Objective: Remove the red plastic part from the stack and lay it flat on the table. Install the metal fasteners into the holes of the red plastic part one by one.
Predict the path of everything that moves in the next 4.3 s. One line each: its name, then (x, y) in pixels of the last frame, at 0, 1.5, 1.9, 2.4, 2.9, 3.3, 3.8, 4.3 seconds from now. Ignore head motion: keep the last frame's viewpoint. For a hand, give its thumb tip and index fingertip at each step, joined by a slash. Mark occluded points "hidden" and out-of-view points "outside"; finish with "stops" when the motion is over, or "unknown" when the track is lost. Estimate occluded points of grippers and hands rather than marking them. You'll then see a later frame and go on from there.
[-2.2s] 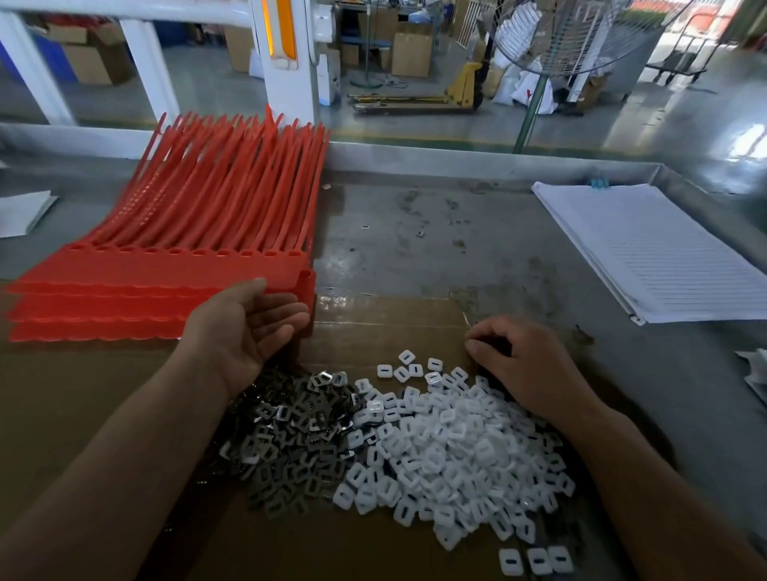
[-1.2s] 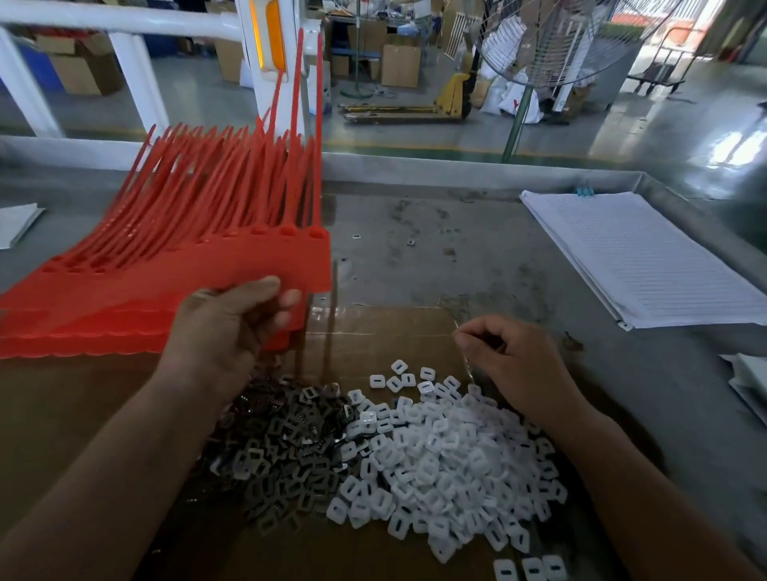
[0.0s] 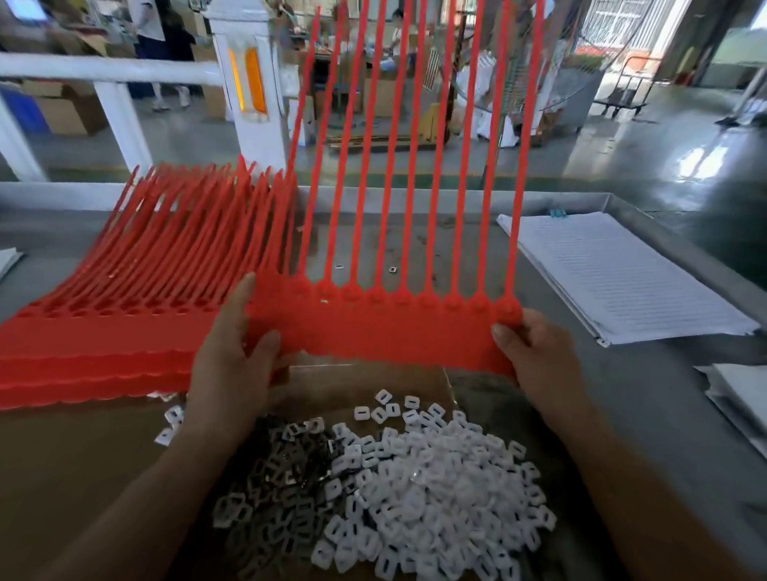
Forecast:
red plastic seal strip: (389, 291) (409, 325) (400, 327) (409, 327) stops
small metal fastener: hidden hidden hidden hidden (313, 430) (350, 391) (365, 325) (324, 323)
left hand: (276, 329)/(265, 265) (297, 358)/(323, 337) (310, 367)/(340, 347) (310, 367)/(338, 347) (313, 375)/(341, 355) (333, 380)/(349, 345) (329, 383)/(350, 352) (329, 386)/(349, 351)
right hand: (488, 322)/(486, 316) (492, 350)/(510, 325) (472, 344)/(466, 333) (301, 464)/(283, 434) (307, 424)/(303, 429) (348, 393)/(334, 384) (360, 324)/(358, 325) (327, 314)/(322, 324)

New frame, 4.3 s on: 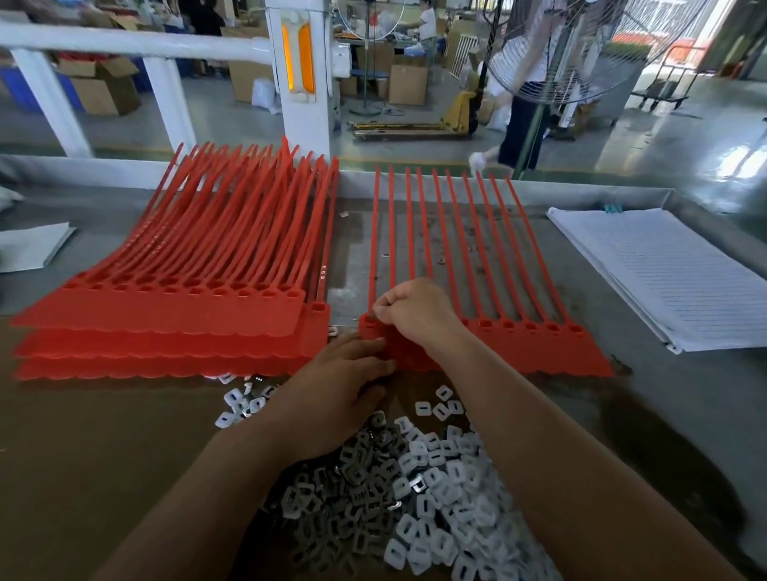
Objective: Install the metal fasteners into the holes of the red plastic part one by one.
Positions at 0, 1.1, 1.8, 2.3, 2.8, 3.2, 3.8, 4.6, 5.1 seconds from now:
left hand: (387, 378)/(406, 343) (385, 377)/(407, 344) (362, 369)/(402, 347) (368, 370)/(400, 346) (367, 369)/(401, 345) (367, 369)/(401, 348) (373, 367)/(403, 346) stops
right hand: (380, 304)/(374, 314) (378, 311)/(373, 312) (359, 449)/(350, 419) (353, 430)/(359, 431) (360, 444)/(371, 432) (360, 458)/(362, 422) (381, 408)/(373, 417) (378, 411)/(361, 391) (369, 433)/(361, 430)

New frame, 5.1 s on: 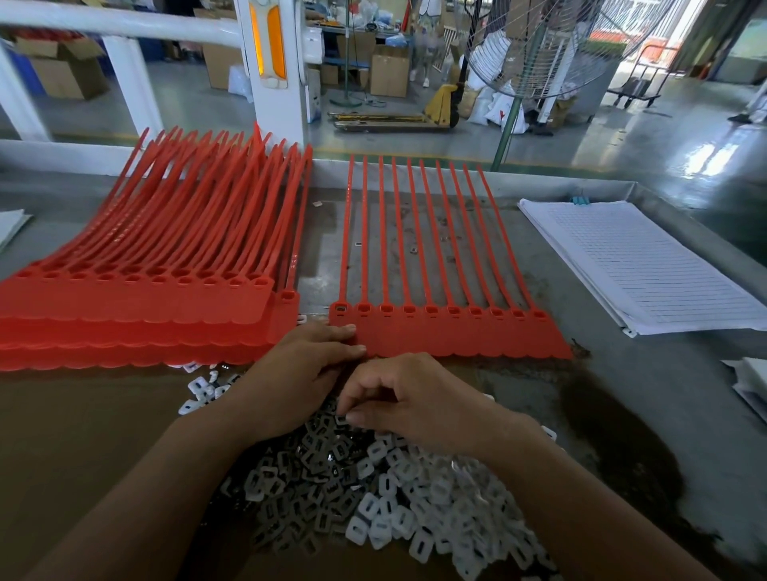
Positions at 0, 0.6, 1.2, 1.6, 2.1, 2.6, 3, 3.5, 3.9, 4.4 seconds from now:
small metal fastener: hidden (349, 409) (365, 364) (372, 292) (363, 301) (360, 305) stops
right hand: (338, 414)/(330, 412) (338, 413)/(348, 410) (364, 367)/(355, 361) (369, 288)/(363, 287) (358, 291)/(358, 292) (353, 297)/(355, 299) (381, 304)/(355, 298) (390, 309)/(356, 293) (343, 414)/(329, 398) (331, 410)/(324, 414)

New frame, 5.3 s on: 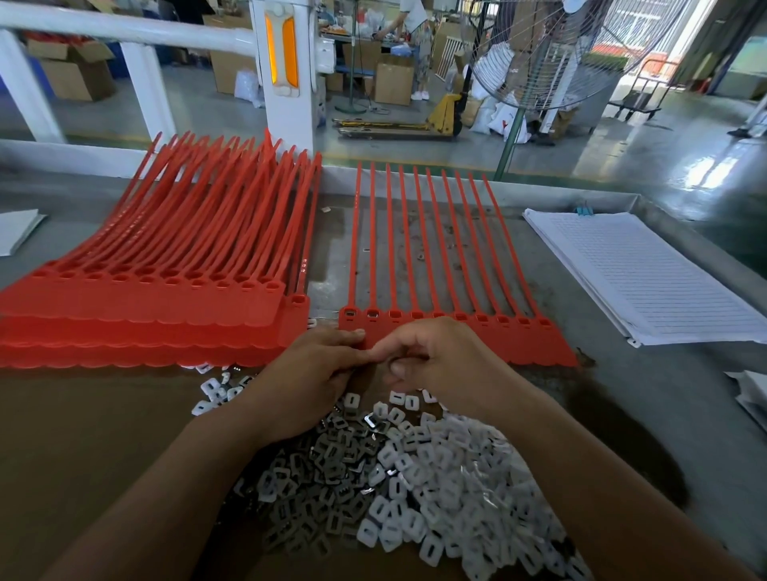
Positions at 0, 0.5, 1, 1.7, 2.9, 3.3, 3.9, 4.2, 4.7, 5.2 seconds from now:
small metal fastener: (383, 362) (400, 314) stops
small metal fastener: hidden hidden hidden hidden (344, 432) (356, 400) (422, 306) (416, 311) stops
right hand: (391, 365)/(361, 357) (400, 311)/(395, 319) (396, 302)/(394, 317) (393, 299)/(388, 300) (337, 426)/(327, 424) (356, 397)/(353, 402) (419, 306)/(416, 302) (416, 304)/(407, 305) (415, 310)/(410, 309) (387, 316)/(380, 313)

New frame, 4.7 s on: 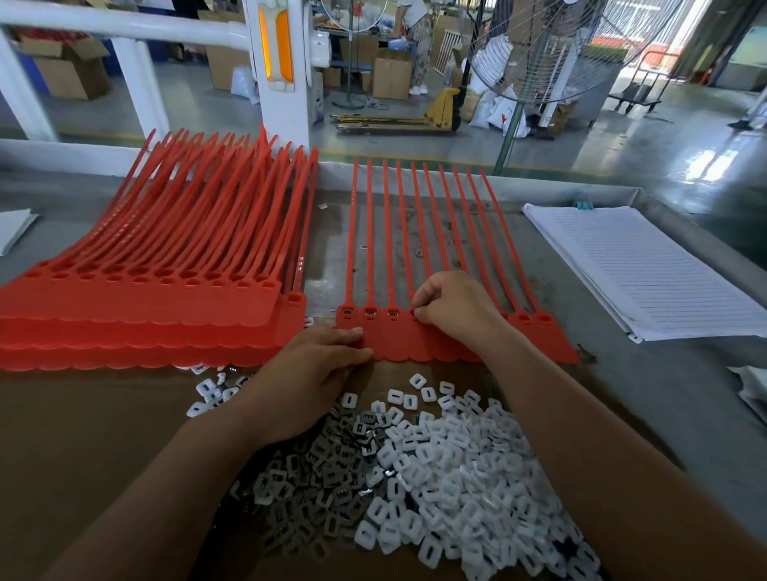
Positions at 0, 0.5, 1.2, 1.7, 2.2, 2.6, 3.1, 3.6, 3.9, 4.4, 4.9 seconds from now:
small metal fastener: hidden hidden (350, 422) (366, 379) (442, 304) (437, 312) stops
right hand: (414, 307)/(409, 307) (385, 314)/(378, 311) (342, 416)/(340, 416) (365, 375)/(353, 375) (440, 299)/(433, 302) (436, 302)/(432, 312) (435, 308)/(432, 307) (370, 370)/(364, 365) (337, 456)/(324, 418) (338, 426)/(346, 422) (337, 419)/(356, 414)

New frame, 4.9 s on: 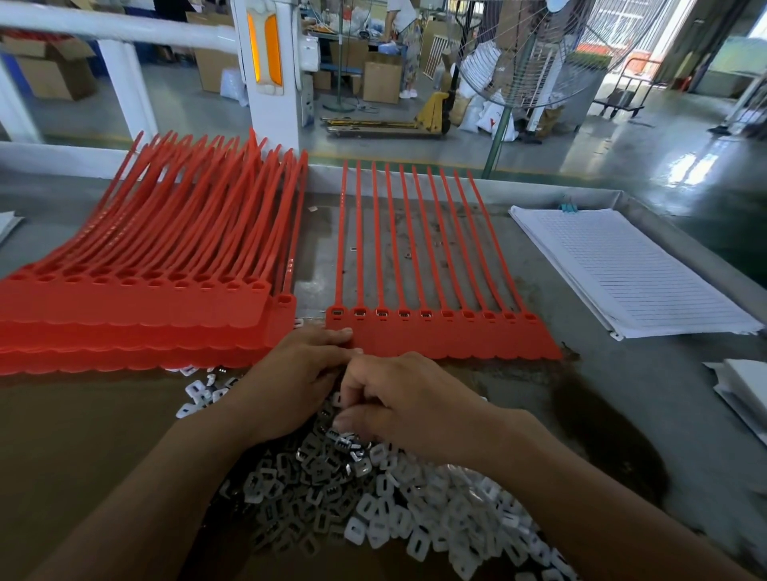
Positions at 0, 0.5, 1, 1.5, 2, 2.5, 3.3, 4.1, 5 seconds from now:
small metal fastener: (338, 413) (341, 408) (448, 304) (446, 311) stops
small metal fastener: hidden hidden hidden hidden hidden hidden (335, 427) (470, 306) (467, 311)
right hand: (328, 417)/(347, 412) (331, 407)/(341, 409) (447, 302)/(443, 305) (446, 307)/(438, 313) (447, 307)/(439, 303) (353, 395)/(340, 382) (328, 422)/(326, 418) (473, 303)/(463, 304) (464, 308)/(459, 304)

